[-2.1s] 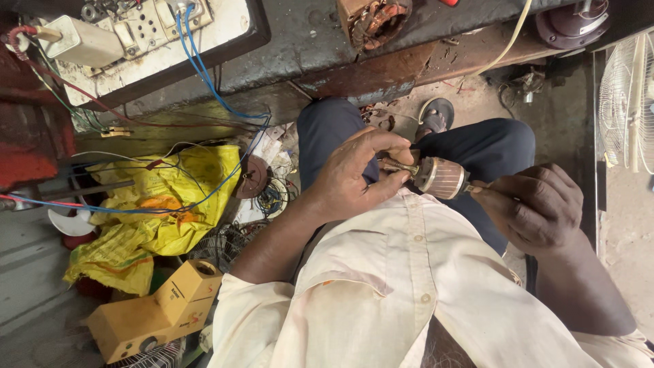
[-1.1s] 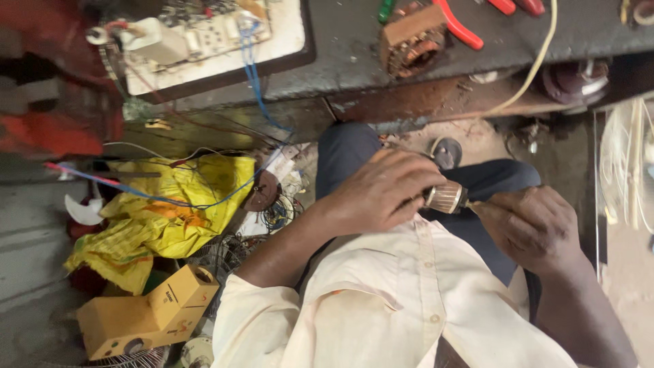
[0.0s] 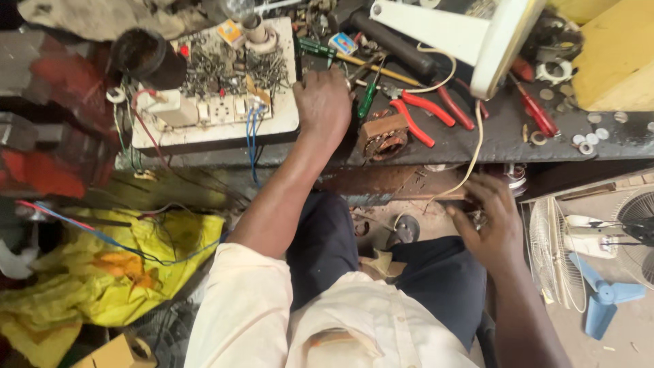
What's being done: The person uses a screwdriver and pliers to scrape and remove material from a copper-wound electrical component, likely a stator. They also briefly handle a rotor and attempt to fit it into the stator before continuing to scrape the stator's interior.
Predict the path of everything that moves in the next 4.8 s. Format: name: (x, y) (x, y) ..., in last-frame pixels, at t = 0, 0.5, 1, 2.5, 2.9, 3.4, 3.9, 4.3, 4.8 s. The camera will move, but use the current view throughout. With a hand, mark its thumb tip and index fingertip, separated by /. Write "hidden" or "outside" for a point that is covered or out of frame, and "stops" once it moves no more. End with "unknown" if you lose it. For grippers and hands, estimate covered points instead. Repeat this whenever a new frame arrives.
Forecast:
metal motor rotor with shaft: (340, 82) (347, 93) (347, 93) (347, 93) (347, 93) (347, 93) hidden hidden hidden
copper-wound stator: (383, 136) (383, 136) (402, 114) (383, 118) (385, 122) stops
red-handled cutting pliers: (413, 106) (413, 106) (413, 106) (413, 106) (433, 99) (420, 207) (409, 187) (411, 184) (411, 181)
left hand: (354, 92)/(334, 76) (402, 157)/(382, 102) (406, 150)/(397, 103) (366, 106)/(372, 90) (374, 113)/(378, 96) (381, 131)/(384, 108) stops
right hand: (451, 209)/(469, 183) (449, 106)/(449, 110) (442, 106)/(442, 104) (427, 120)/(443, 106) (436, 122)/(450, 117) (419, 229)/(417, 229) (415, 207)/(417, 222) (421, 203)/(424, 215) (423, 193)/(421, 210)

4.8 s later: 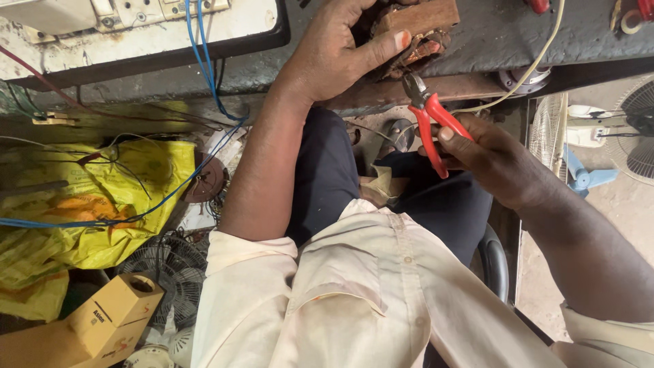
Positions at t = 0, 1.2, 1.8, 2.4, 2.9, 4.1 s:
copper-wound stator: (417, 31) (423, 32) (418, 33) (414, 34) (409, 46) (408, 51)
red-handled cutting pliers: (431, 119) (417, 115) (414, 110) (417, 117) (415, 129) (409, 145)
left hand: (402, 40)/(405, 5) (408, 35)/outside (398, 8)/outside (392, 1)/(395, 3) (388, 2)/outside (383, 16)/(377, 19)
right hand: (444, 134)/(436, 155) (409, 136)/(403, 139) (403, 132)/(401, 133) (409, 144)/(405, 145) (405, 158)/(399, 147) (403, 175)/(396, 152)

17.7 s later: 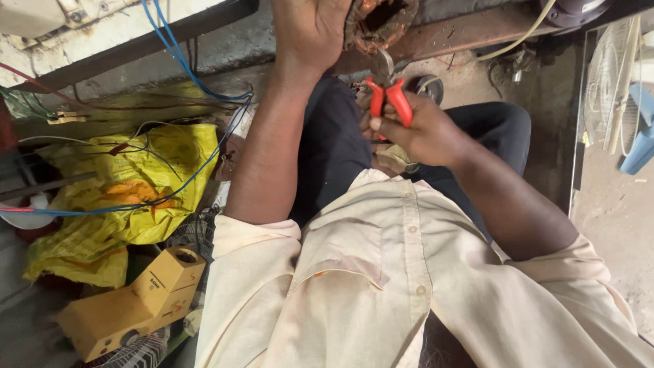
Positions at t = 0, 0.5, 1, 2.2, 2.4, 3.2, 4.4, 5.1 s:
copper-wound stator: hidden hidden (377, 24) outside outside outside outside outside
red-handled cutting pliers: (386, 91) (386, 90) (386, 91) (411, 70) (402, 60) (391, 57) (420, 125) (446, 144)
right hand: (376, 122)/(367, 109) (375, 114)/(364, 101) (377, 116)/(372, 106) (403, 119)/(401, 108) (394, 109)/(389, 92) (390, 110)/(383, 87) (417, 155)/(411, 140) (429, 169)/(433, 139)

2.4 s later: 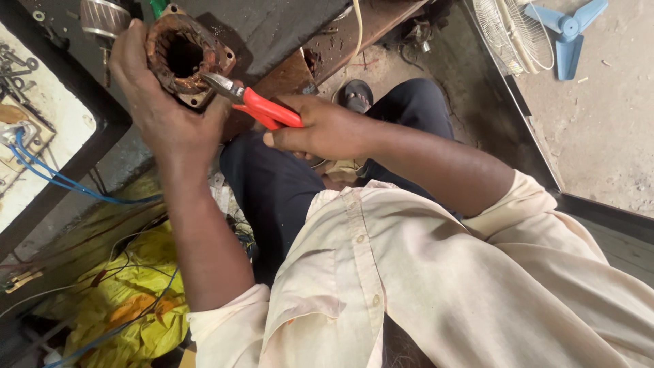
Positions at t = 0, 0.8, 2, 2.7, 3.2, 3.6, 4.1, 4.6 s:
copper-wound stator: (189, 57) (197, 61) (188, 52) (183, 48) (175, 50) (173, 49) (181, 46) (182, 51)
red-handled cutting pliers: (252, 102) (249, 102) (318, 138) (366, 134) (366, 132) (359, 138) (358, 140) (362, 136)
left hand: (233, 95)/(142, 38) (240, 86)/(169, 44) (237, 76)/(147, 21) (230, 67)/(143, 13) (227, 69)/(134, 20) (227, 66)/(124, 14) (234, 65)/(133, 14) (225, 65)/(140, 23)
right hand: (267, 144)/(263, 130) (274, 143)/(261, 127) (329, 164)/(321, 153) (364, 162)/(354, 135) (365, 159)/(356, 137) (364, 152)/(355, 150) (363, 151)/(353, 146) (365, 147)/(359, 142)

